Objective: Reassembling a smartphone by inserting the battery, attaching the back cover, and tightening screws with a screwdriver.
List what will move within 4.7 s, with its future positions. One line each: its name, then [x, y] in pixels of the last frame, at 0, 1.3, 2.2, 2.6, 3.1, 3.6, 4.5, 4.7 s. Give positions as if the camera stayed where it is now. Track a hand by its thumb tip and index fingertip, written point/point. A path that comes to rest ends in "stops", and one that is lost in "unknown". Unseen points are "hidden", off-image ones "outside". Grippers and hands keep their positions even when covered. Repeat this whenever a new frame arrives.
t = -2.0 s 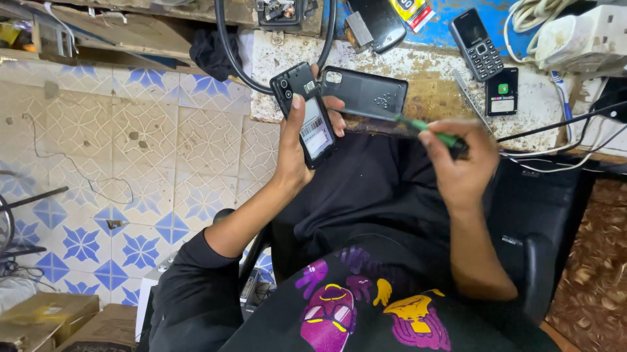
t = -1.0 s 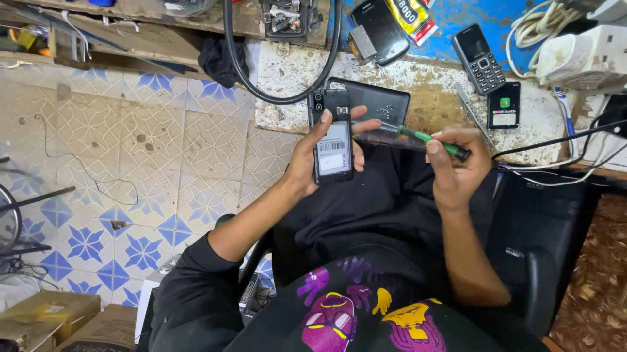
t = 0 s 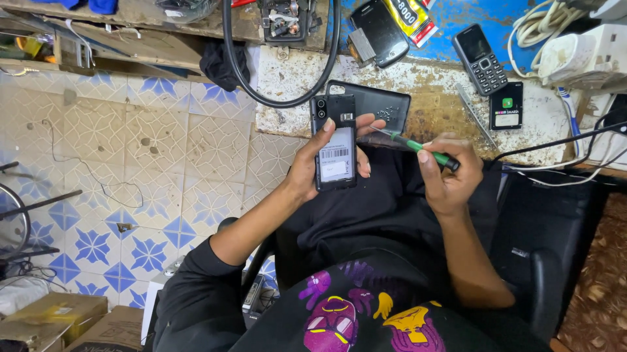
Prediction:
green-handled screwdriver: [415, 147] [411, 167] [396, 164] [395, 165] [398, 158] [396, 150] [393, 143] [391, 148]
left hand: [328, 123]/[372, 115] [306, 116]/[371, 108] [314, 119]/[373, 116] [315, 118]/[372, 115] [320, 112]/[377, 127] [326, 122]/[368, 133] [322, 116]/[362, 113] [320, 119]/[362, 113]
right hand: [425, 149]/[428, 146] [428, 176]/[436, 174] [406, 173]/[407, 168] [405, 176]/[406, 169] [400, 171]/[417, 149] [405, 156]/[413, 147] [400, 151]/[409, 140] [397, 159]/[408, 146]

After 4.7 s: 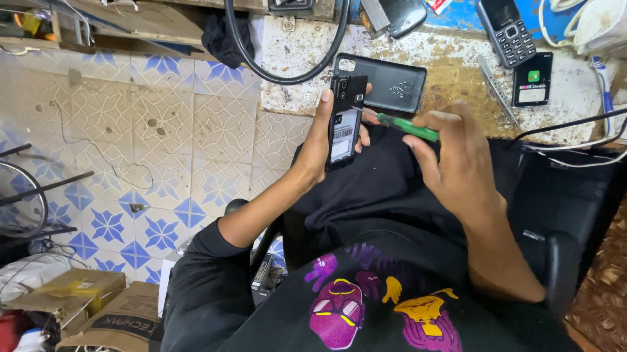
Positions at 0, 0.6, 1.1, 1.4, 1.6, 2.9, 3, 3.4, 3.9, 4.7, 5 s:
black smartphone with open back: [346, 122] [356, 130] [358, 130] [351, 123] [347, 119] [351, 117] stops
green-handled screwdriver: [402, 125] [415, 131] [421, 129] [451, 101] [453, 99] [430, 127] [431, 127] [435, 128] [428, 130] stops
left hand: [326, 94]/[372, 87] [339, 101]/[382, 104] [334, 99]/[384, 99] [322, 91]/[385, 105] [314, 89]/[382, 98] [341, 104]/[390, 93] [343, 105]/[390, 95] [343, 106]/[389, 94] [353, 113]/[390, 96] stops
right hand: [408, 137]/[421, 122] [422, 138]/[433, 129] [430, 130]/[435, 127] [464, 102]/[465, 102] [465, 101]/[465, 102] [449, 132]/[445, 130] [450, 132]/[446, 129] [454, 132]/[451, 129] [438, 139]/[434, 134] [445, 143]/[440, 135] [447, 142]/[440, 136]

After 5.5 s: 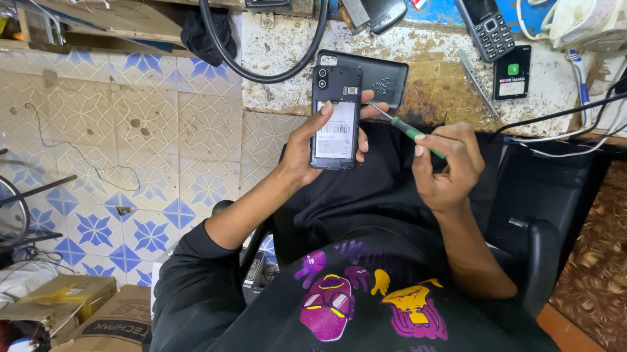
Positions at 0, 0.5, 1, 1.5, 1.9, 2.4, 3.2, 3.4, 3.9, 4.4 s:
black smartphone with open back: [336, 117] [338, 118] [341, 119] [341, 120] [342, 120] [342, 119] [315, 101] [312, 100] [313, 101] [318, 102]
green-handled screwdriver: [409, 131] [409, 132] [409, 133] [407, 134] [407, 134] [408, 133] [391, 168] [387, 166] stops
left hand: [328, 108]/[373, 94] [330, 110]/[374, 96] [341, 114]/[374, 103] [341, 115]/[376, 100] [341, 115]/[376, 100] [342, 115]/[375, 99] [301, 93]/[348, 92] [295, 89]/[344, 88] [302, 97]/[342, 69] [301, 91]/[348, 97]
right hand: [423, 143]/[414, 137] [421, 143]/[412, 138] [421, 142]/[411, 138] [420, 143]/[411, 138] [419, 143]/[410, 139] [419, 143]/[410, 137] [406, 173]/[399, 168] [401, 174]/[393, 168] [403, 172]/[401, 166] [401, 171]/[393, 164]

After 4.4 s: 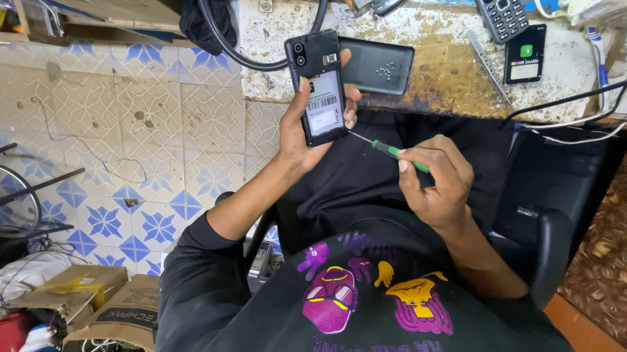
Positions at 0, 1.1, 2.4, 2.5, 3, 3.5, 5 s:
black smartphone with open back: [317, 88] [317, 89] [309, 93] [302, 91] [301, 85] [304, 86] [313, 87]
green-handled screwdriver: [391, 151] [390, 133] [389, 130] [385, 132] [386, 132] [393, 139] [430, 100]
left hand: [299, 77]/[349, 81] [304, 79]/[345, 82] [292, 79]/[335, 82] [287, 77]/[329, 79] [283, 79]/[326, 45] [275, 73]/[333, 76] [301, 74]/[343, 55]
right hand: [404, 159]/[396, 152] [398, 134]/[408, 131] [397, 128]/[407, 125] [386, 143]/[395, 120] [392, 136]/[394, 127] [396, 140]/[400, 127] [452, 110]/[448, 103]

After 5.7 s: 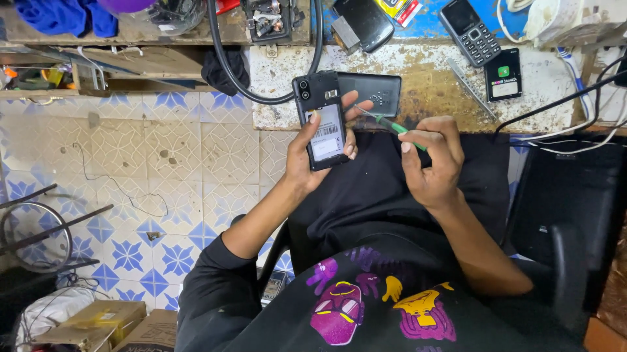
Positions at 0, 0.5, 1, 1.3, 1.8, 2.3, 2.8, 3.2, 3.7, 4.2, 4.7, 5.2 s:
black smartphone with open back: [321, 120] [324, 122] [326, 121] [326, 121] [328, 122] [328, 124] [300, 115] [302, 116] [306, 115] stops
green-handled screwdriver: [395, 127] [398, 128] [398, 128] [398, 128] [396, 128] [400, 126] [374, 166] [364, 169] [361, 169] [363, 163] [356, 167] [361, 163]
left hand: [316, 117]/[356, 93] [317, 116]/[358, 96] [321, 117]/[360, 98] [321, 118]/[359, 97] [328, 121]/[361, 97] [327, 127]/[358, 94] [291, 110]/[319, 79] [290, 109]/[338, 103] [303, 108]/[338, 106] [306, 110]/[336, 110] [309, 110]/[326, 87] [305, 107]/[336, 109]
right hand: [411, 138]/[400, 133] [414, 137]/[401, 134] [414, 137]/[403, 133] [414, 139]/[405, 133] [415, 135]/[407, 129] [416, 134]/[409, 129] [391, 170]/[389, 166] [378, 170]/[371, 167] [374, 175]/[367, 167] [368, 167]/[381, 162] [361, 172]/[364, 165] [364, 167]/[373, 159]

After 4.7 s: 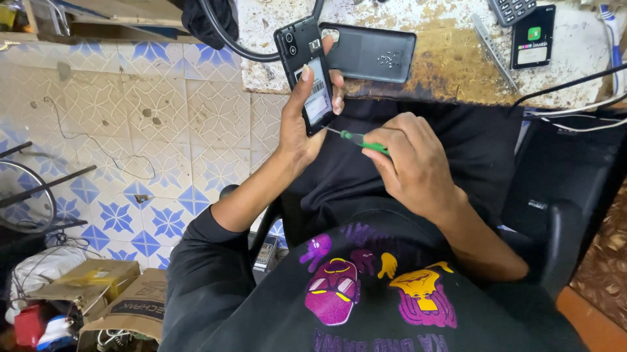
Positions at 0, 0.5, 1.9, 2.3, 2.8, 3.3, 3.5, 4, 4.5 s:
black smartphone with open back: [306, 76] [308, 77] [306, 77] [307, 76] [306, 76] [305, 76] [306, 76] [322, 82] [327, 86]
green-handled screwdriver: [361, 141] [367, 136] [368, 135] [368, 135] [384, 129] [374, 135] [374, 134] [414, 103] [413, 98]
left hand: [309, 70]/[330, 42] [305, 66]/[341, 71] [310, 72]/[332, 42] [311, 71]/[334, 41] [309, 70]/[336, 40] [305, 69]/[337, 40] [305, 69]/[336, 41] [324, 75]/[360, 62] [331, 84]/[367, 60]
right hand: [366, 147]/[370, 138] [370, 141]/[380, 133] [377, 145]/[383, 128] [375, 145]/[381, 127] [396, 132]/[405, 125] [383, 140]/[391, 133] [384, 138]/[392, 132] [428, 111]/[435, 105] [421, 104]/[427, 96]

